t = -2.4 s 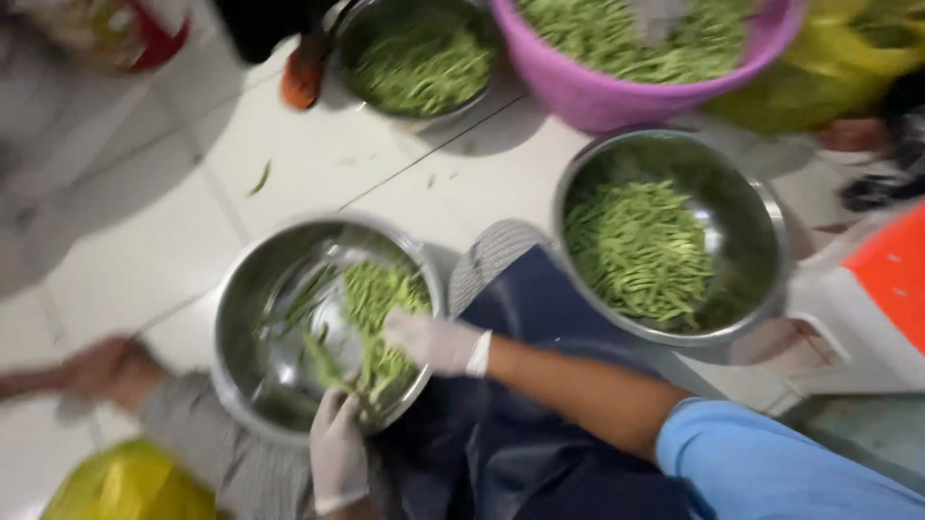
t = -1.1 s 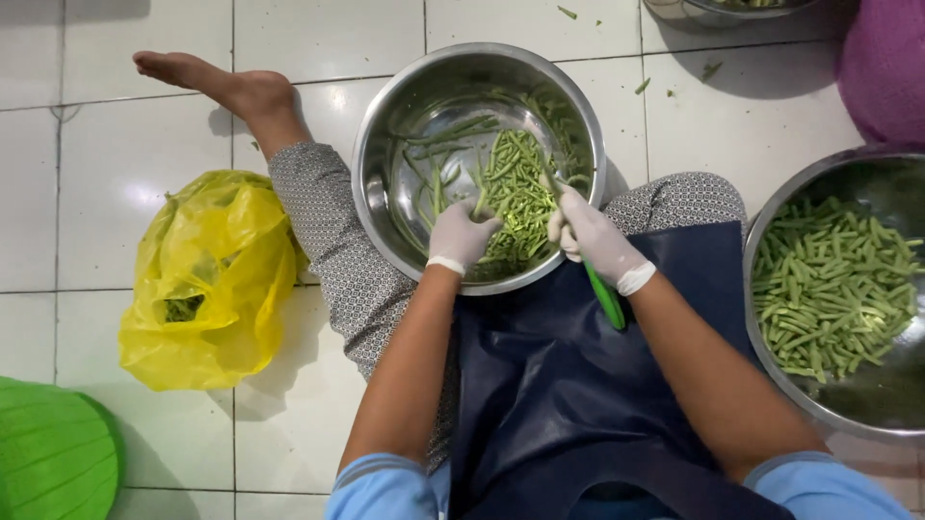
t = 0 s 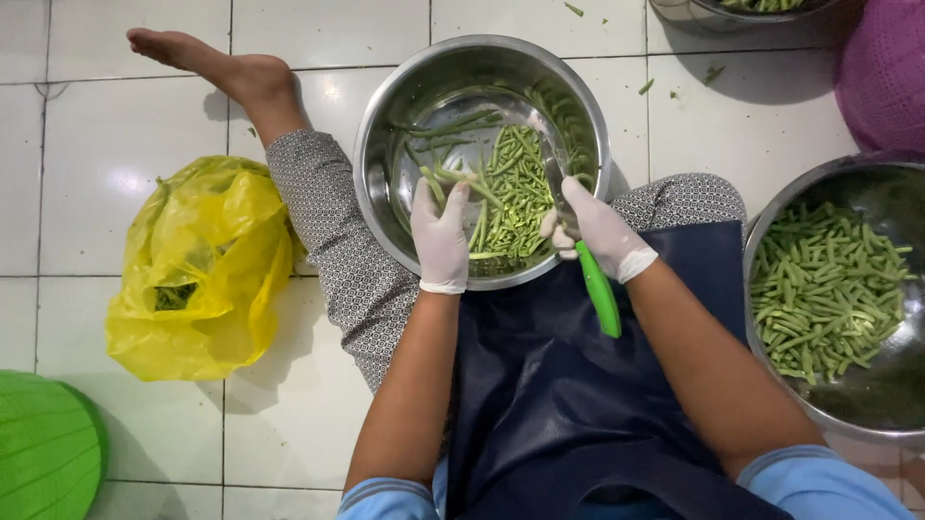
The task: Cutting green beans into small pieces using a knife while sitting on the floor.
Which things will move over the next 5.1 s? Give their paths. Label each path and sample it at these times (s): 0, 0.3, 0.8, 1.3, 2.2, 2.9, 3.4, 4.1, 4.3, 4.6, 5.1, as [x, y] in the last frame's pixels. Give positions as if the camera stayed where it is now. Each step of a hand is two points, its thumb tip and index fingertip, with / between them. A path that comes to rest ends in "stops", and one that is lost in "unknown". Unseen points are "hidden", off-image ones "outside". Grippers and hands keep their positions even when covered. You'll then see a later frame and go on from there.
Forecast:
knife with green handle: [578, 238] [564, 251] [571, 252] [585, 240] [572, 224] [563, 237] [563, 242] [541, 245] [561, 257] [574, 236] [611, 266]
bunch of green beans: [457, 185] [478, 187] [500, 195] [439, 188] [486, 203] [491, 206] [459, 189] [490, 207] [485, 221] [461, 231] [547, 198]
left hand: [464, 184]/[457, 176] [492, 188]/[483, 174] [516, 196]/[511, 182] [459, 202]/[458, 189] [499, 213]/[494, 207] [508, 214]/[511, 198] [472, 188]/[467, 173] [495, 197]/[508, 192] [480, 214]/[494, 208] [472, 225]/[479, 216] [563, 211]/[557, 205]
right hand: [570, 173]/[543, 229] [562, 169]/[522, 239] [572, 175]/[535, 232] [580, 178]/[546, 230] [554, 180]/[531, 163] [556, 167]/[521, 212] [559, 161]/[528, 209] [530, 208]/[512, 227] [524, 219]/[528, 233] [544, 182]/[544, 159] [590, 237]/[578, 195]

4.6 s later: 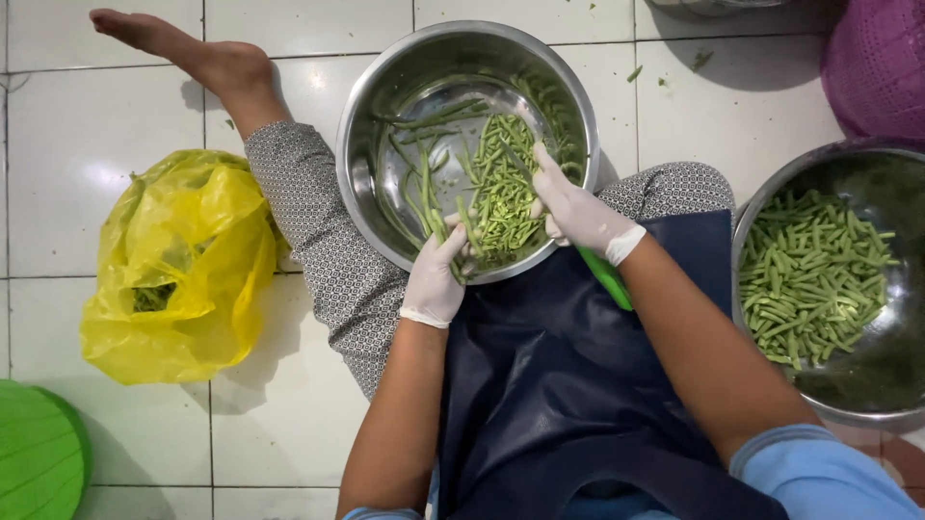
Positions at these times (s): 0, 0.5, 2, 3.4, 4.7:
knife with green handle: [569, 231] [607, 263] [880, 333] [831, 340] [841, 336]
bunch of green beans: [454, 228] [542, 194] [804, 273] [781, 273] [800, 276]
left hand: [465, 222]/[472, 212] [557, 206]/[551, 200] [794, 287]/[793, 283] [783, 288]/[780, 275] [793, 279]/[791, 277]
right hand: [538, 177]/[537, 153] [586, 234]/[573, 191] [916, 292]/[905, 268] [831, 304]/[838, 279] [858, 300]/[861, 266]

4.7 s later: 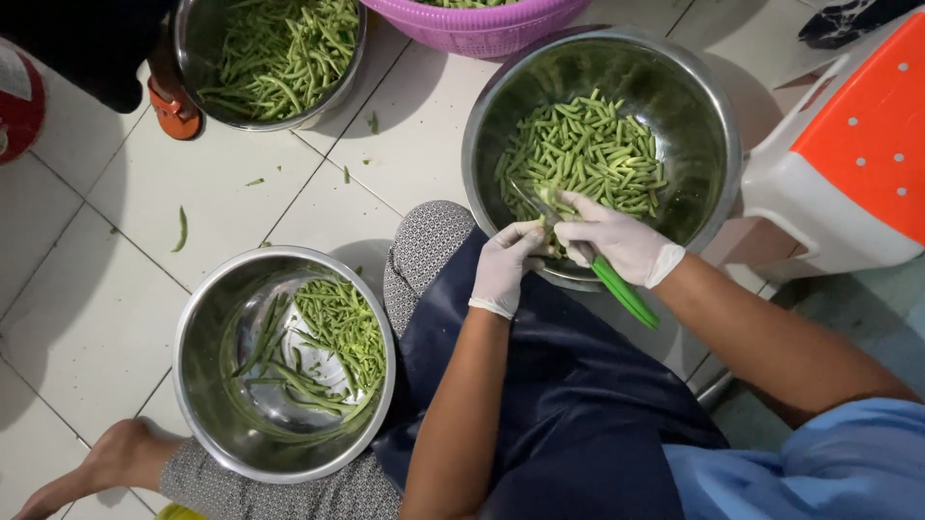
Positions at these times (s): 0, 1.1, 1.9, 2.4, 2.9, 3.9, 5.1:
knife with green handle: [585, 253] [569, 259] [413, 434] [305, 438] [318, 432] [333, 436] [324, 472]
bunch of green beans: hidden hidden hidden hidden [287, 449] [261, 476] [296, 484]
left hand: [541, 232]/[542, 228] [446, 305]/[449, 279] [324, 368]/[328, 361] [292, 449]/[289, 441] [301, 456]/[291, 450] [265, 472]/[255, 467] [309, 484]/[298, 482]
right hand: [558, 230]/[550, 195] [554, 218]/[531, 219] [373, 388]/[375, 427] [287, 461]/[254, 437] [301, 454]/[305, 442] [279, 427]/[284, 416] [275, 445]/[308, 479]

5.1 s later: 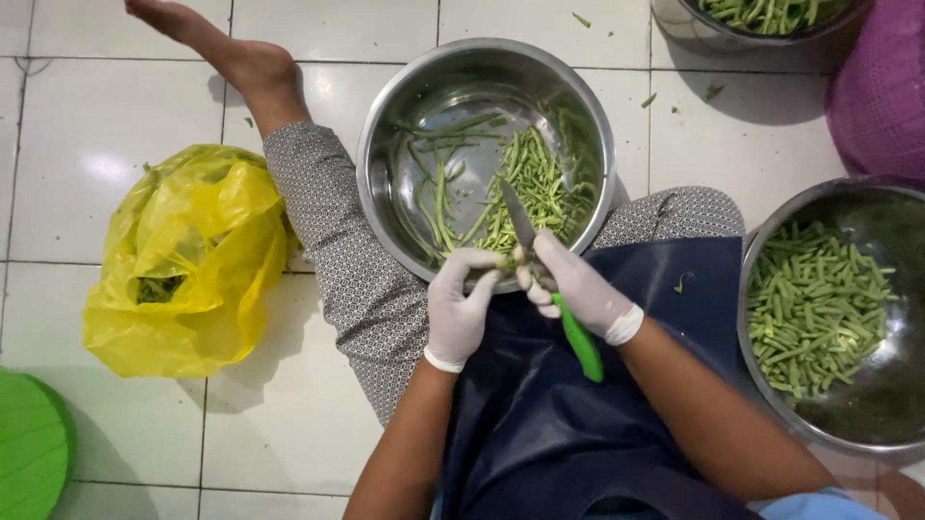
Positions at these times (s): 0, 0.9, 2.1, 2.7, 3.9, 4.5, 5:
knife with green handle: [549, 283] [566, 270] [572, 210] [557, 237] [538, 251] [544, 256] [625, 217]
bunch of green beans: [503, 263] [516, 278] hidden [501, 227] [460, 216] [470, 220] [431, 193]
left hand: [504, 274]/[505, 263] [524, 283]/[515, 274] [499, 228]/[486, 229] [508, 242]/[491, 237] [469, 216]/[454, 217] [461, 210]/[466, 207] [445, 215]/[431, 204]
right hand: [539, 220]/[518, 272] [531, 256]/[522, 246] [541, 206]/[517, 144] [549, 184]/[519, 208] [517, 205]/[504, 224] [521, 211]/[499, 237] [585, 152]/[587, 171]

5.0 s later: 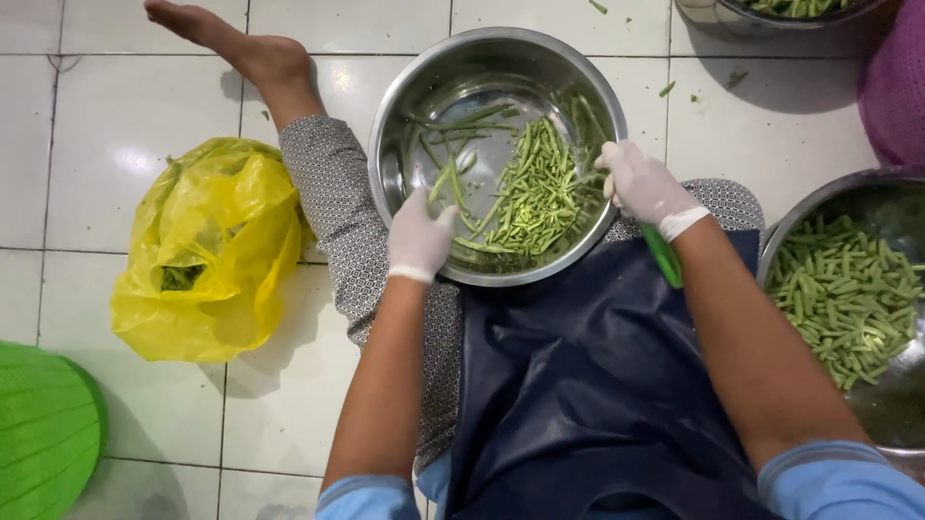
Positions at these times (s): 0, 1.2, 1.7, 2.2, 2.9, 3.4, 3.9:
knife with green handle: [640, 217] [579, 222] [581, 229] [563, 243] [577, 234] [602, 227] hidden
bunch of green beans: [444, 188] [485, 210] [485, 214] [445, 199] [456, 179] [477, 185] [501, 193]
left hand: [457, 211]/[443, 199] [503, 241]/[494, 232] [511, 234]/[498, 226] [471, 201]/[460, 196] [468, 204]/[477, 189] [483, 243]/[483, 241] [529, 206]/[519, 212]
right hand: [601, 150]/[603, 169] [555, 178]/[545, 189] [567, 162]/[542, 231] [549, 169]/[527, 247] [545, 180]/[542, 231] [600, 171]/[567, 180] [555, 215]/[528, 186]

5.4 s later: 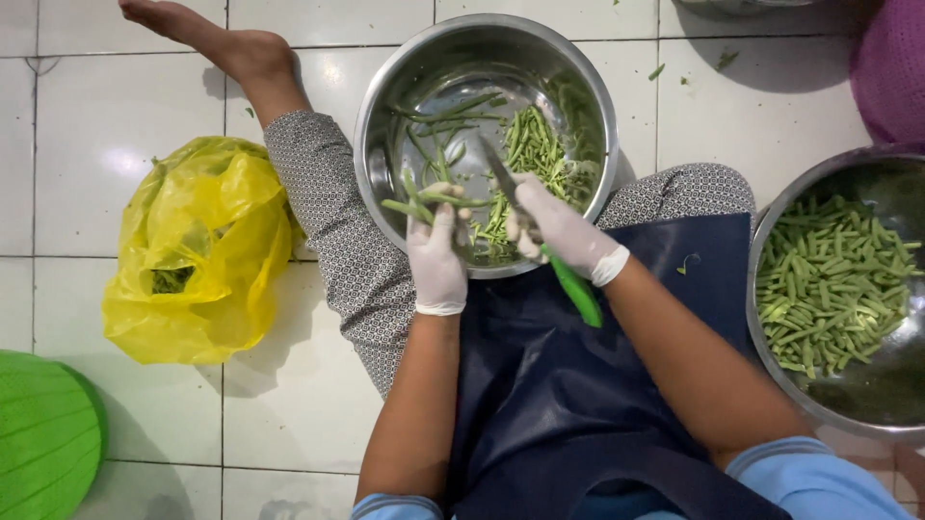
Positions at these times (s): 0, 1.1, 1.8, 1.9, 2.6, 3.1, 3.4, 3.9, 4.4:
knife with green handle: [538, 235] hidden [589, 233] [593, 256] [832, 313] [900, 334] [909, 344] [894, 337] [876, 336]
bunch of green beans: [431, 202] [462, 234] [463, 235] [507, 224] [784, 230] [853, 254] [842, 266] [794, 255] [823, 265]
left hand: [446, 200]/[445, 186] [470, 226]/[478, 218] [486, 235]/[488, 223] [527, 222]/[526, 207] [816, 268]/[814, 255] [887, 272]/[887, 267] [872, 271]/[856, 274] [821, 278]/[810, 274] [834, 291]/[825, 287]
right hand: [518, 178]/[499, 180] [503, 232]/[498, 224] [556, 180]/[543, 160] [572, 223]/[545, 186] [856, 279]/[856, 255] outside outside [908, 302]/[920, 263] [912, 286]/[910, 278]

